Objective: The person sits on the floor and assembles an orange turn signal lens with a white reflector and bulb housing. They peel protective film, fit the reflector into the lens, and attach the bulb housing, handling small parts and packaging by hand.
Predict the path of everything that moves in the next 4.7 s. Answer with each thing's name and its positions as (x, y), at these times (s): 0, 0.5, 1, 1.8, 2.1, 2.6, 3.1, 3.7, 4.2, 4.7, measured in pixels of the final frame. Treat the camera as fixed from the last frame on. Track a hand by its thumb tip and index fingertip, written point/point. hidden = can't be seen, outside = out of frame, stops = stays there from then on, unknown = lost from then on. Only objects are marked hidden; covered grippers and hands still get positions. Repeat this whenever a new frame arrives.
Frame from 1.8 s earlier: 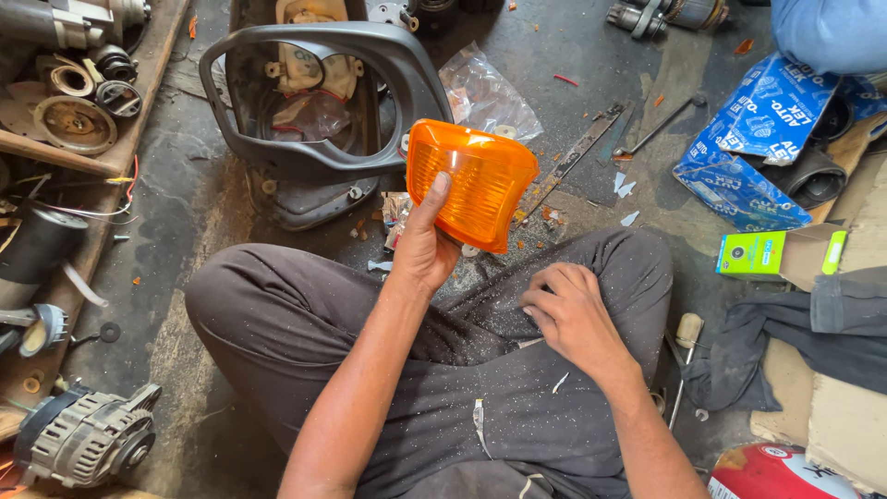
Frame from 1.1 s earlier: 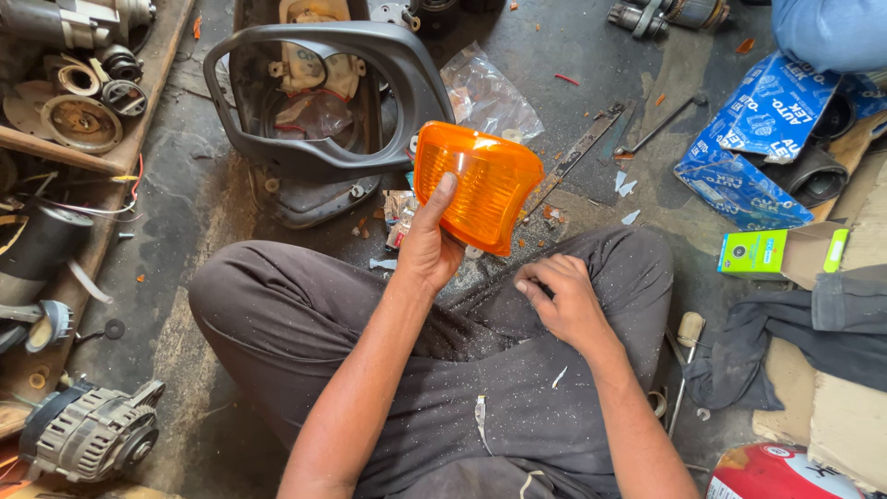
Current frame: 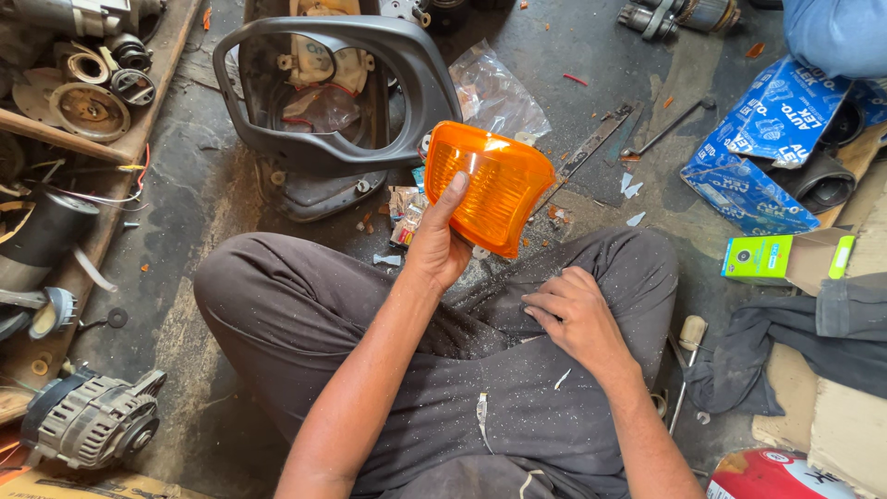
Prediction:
orange turn signal lamp: (488, 186) (488, 185) (487, 186) (525, 215) (543, 225) (540, 243) (534, 226) (520, 196) (532, 202) (558, 201)
left hand: (455, 180)/(471, 166) (457, 179)/(471, 165) (457, 180)/(471, 166) (468, 182)/(477, 176) (488, 204)/(496, 191) (484, 204)/(498, 193) (471, 195)/(486, 183) (487, 202)/(482, 177) (516, 215)/(500, 206) (502, 217)/(491, 237)
right hand: (530, 314)/(528, 300) (530, 312)/(531, 306) (534, 295)/(540, 259) (570, 239)/(568, 211) (601, 241)/(583, 215) (591, 272)/(570, 228) (576, 267)/(569, 230) (578, 254)/(559, 214) (578, 234)/(579, 206) (597, 232)/(603, 203)

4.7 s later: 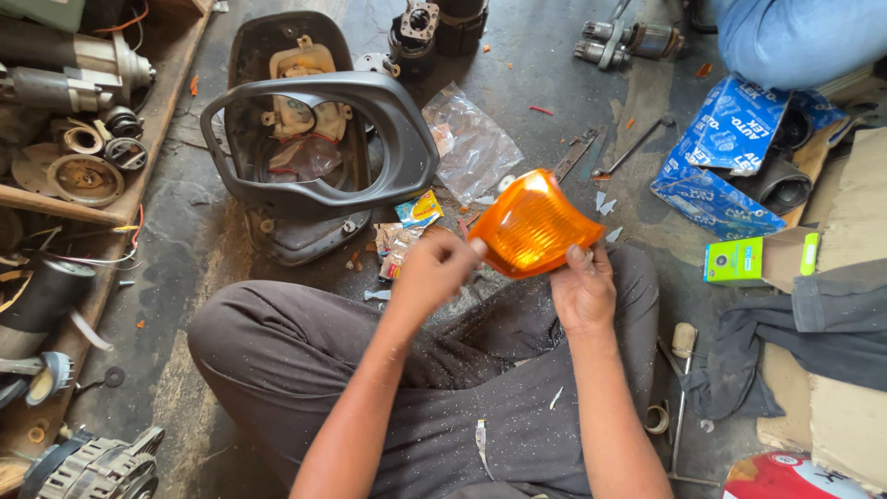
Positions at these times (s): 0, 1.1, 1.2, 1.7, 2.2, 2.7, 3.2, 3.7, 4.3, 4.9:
orange turn signal lamp: (535, 226) (512, 244) (517, 244) (524, 248) (526, 250) (481, 219) (450, 209) (443, 188) (391, 91) (389, 109)
small white plastic nozzle: (613, 234) (613, 234) (613, 234) (613, 234) (613, 234) (613, 234) (613, 234) (613, 234) (608, 246) (601, 197)
left hand: (483, 246)/(475, 266) (513, 284)/(504, 255) (517, 280)/(499, 240) (517, 289)/(511, 258) (520, 295)/(509, 256) (499, 267)/(476, 226) (482, 253)/(451, 217) (473, 234)/(448, 201) (411, 115)/(389, 89) (411, 123)/(394, 107)
right hand: (575, 252)/(578, 224) (533, 282)/(527, 249) (541, 276)/(534, 248) (553, 276)/(543, 246) (545, 285)/(537, 249) (670, 194)/(659, 184) (651, 208)/(654, 211) (680, 182)/(681, 182) (595, 233)/(608, 240) (611, 180)/(609, 180)

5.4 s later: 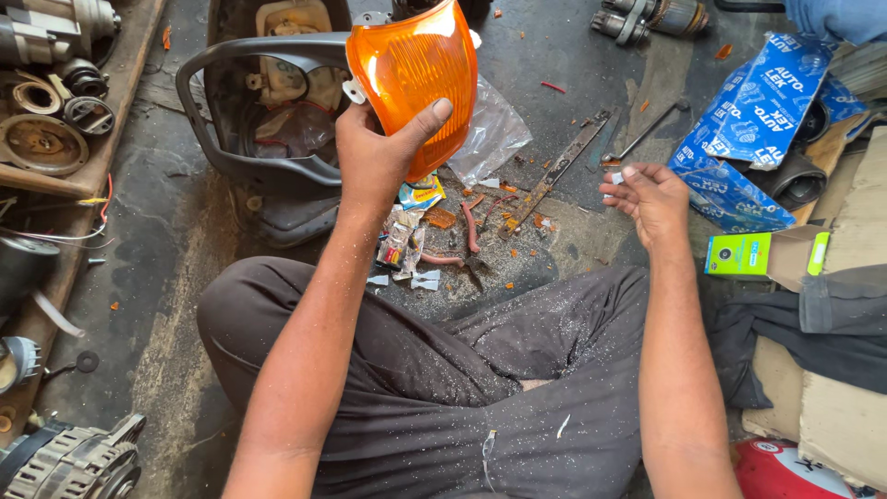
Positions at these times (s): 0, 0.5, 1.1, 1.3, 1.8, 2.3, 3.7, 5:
orange turn signal lamp: (413, 83) (408, 87) (405, 84) (415, 83) (406, 92) (404, 140) (518, 214) (519, 217)
small white plastic nozzle: (617, 177) (627, 197) (625, 206) stops
small white plastic nozzle: (656, 280) (656, 280) (656, 280) (656, 280) (656, 280) (657, 286) (521, 175) (501, 186)
left hand: (442, 108)/(422, 86) (435, 107)/(414, 83) (434, 110)/(412, 89) (442, 115)/(419, 94) (433, 121)/(411, 96) (425, 173)/(393, 128) (532, 270)/(512, 204) (522, 271)/(507, 211)
right hand: (625, 161)/(625, 161) (613, 196)/(632, 178) (496, 201)/(488, 182) (495, 203)/(490, 188) (674, 175)/(679, 163) (648, 276)/(661, 272) (556, 167)/(553, 156) (539, 172)/(536, 167)

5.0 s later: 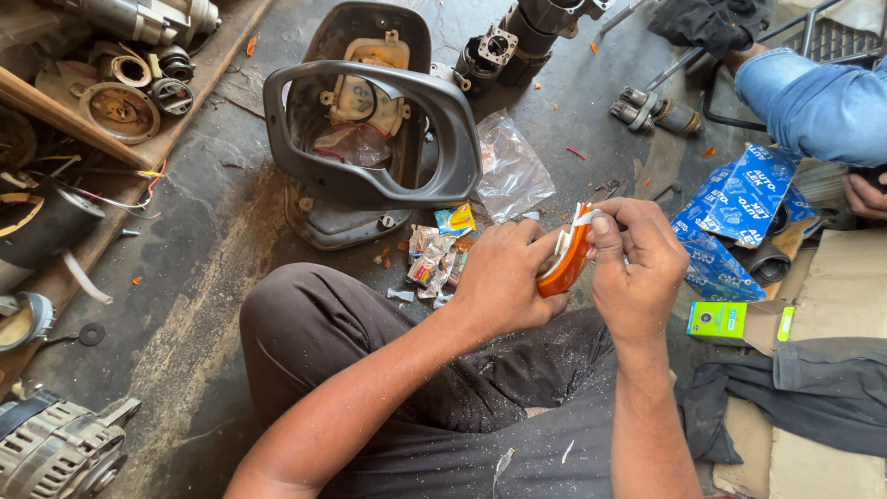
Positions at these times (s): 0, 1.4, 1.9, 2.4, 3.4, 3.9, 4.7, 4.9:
orange turn signal lamp: (565, 252) (564, 251) (564, 248) (563, 250) (565, 234) (532, 246) (670, 323) (704, 358)
dark grey cloth: (790, 390) (790, 390) (790, 390) (790, 390) (790, 390) (790, 390) (816, 411) (868, 430)
small white plastic nozzle: (586, 218) (580, 222) (588, 222) (580, 219) (649, 213) (605, 209) (559, 205) (559, 205)
left hand: (561, 299)/(556, 246) (560, 298)/(563, 231) (563, 294)/(562, 228) (560, 295)/(564, 234) (573, 283)/(540, 225) (537, 255)/(530, 225) (656, 357)/(644, 283) (688, 391)/(693, 310)
right hand: (598, 216)/(595, 212) (594, 218)/(594, 215) (601, 218)/(602, 211) (593, 214)/(596, 211) (666, 220)/(667, 213) (639, 305)/(654, 292) (811, 489)/(838, 483) outside

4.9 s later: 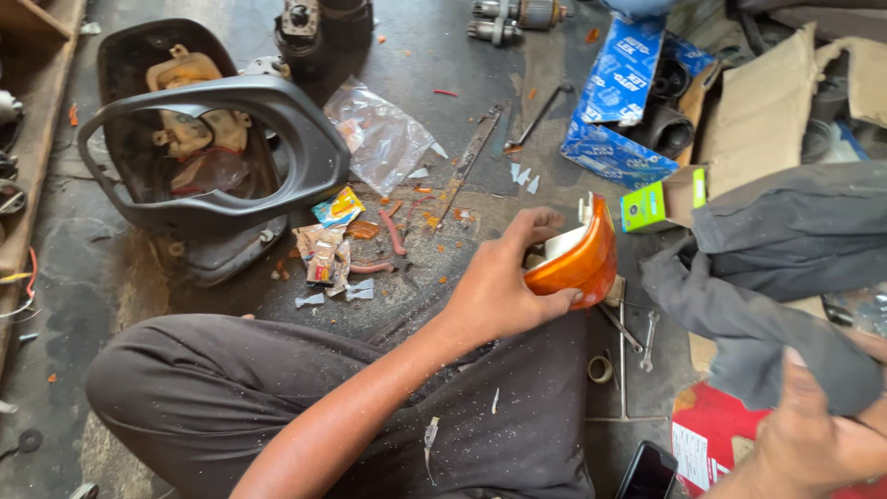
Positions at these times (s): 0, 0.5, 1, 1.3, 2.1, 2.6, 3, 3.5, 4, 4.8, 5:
orange turn signal lamp: (577, 258) (618, 256) (623, 294) (627, 286) (623, 297) (627, 257) (598, 241) (319, 134) (241, 111) (276, 124) (284, 117)
dark grey cloth: (773, 270) (847, 237) (872, 226) (880, 221) (862, 232) (845, 237) (726, 223) (638, 261) stops
left hand: (571, 297)/(553, 212) (597, 307)/(610, 220) (598, 345)/(602, 261) (601, 342)/(587, 241) (612, 346)/(593, 247) (600, 312)/(603, 231) (590, 295)/(577, 212) (336, 180)/(253, 135) (216, 158)/(184, 117) (239, 147)/(276, 131) (247, 139)/(292, 126)
right hand: (794, 352)/(843, 343) (599, 311)/(610, 275) (678, 230)/(704, 201) (715, 239)/(735, 214) (686, 284)/(711, 267) (611, 325)/(618, 307) (680, 302)/(686, 252) outside (379, 226)/(378, 214) (369, 270)/(371, 257) (384, 263)/(383, 249)

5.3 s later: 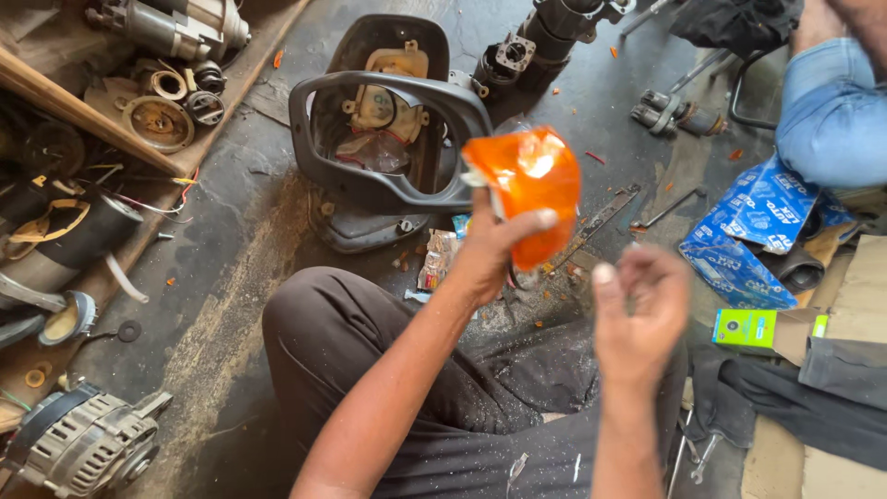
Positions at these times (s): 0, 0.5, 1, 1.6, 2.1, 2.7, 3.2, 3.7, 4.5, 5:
orange turn signal lamp: (527, 191) (594, 253) (588, 258) (608, 288) (628, 290) (632, 294) (491, 195) (507, 209) (576, 309) (574, 312)
joined white plastic nozzles: (467, 312) (467, 312) (467, 312) (467, 312) (467, 312) (467, 312) (467, 312) (518, 304) (609, 288) (603, 278)
left hand: (545, 220)/(509, 162) (558, 225)/(587, 220) (559, 234)/(583, 225) (617, 306)/(610, 266) (627, 357)/(621, 277) (626, 369)/(619, 288) (419, 162)/(477, 152) (477, 172)/(510, 168) (594, 273)/(594, 279) (596, 268)/(592, 290)
right hand: (592, 271)/(626, 251) (590, 268)/(633, 218) (608, 269)/(651, 225) (616, 312)/(652, 252) (626, 364)/(685, 279) (635, 372)/(692, 310) (486, 323)/(471, 308) (476, 319)/(473, 302) (629, 302)/(629, 286) (625, 286)/(628, 278)

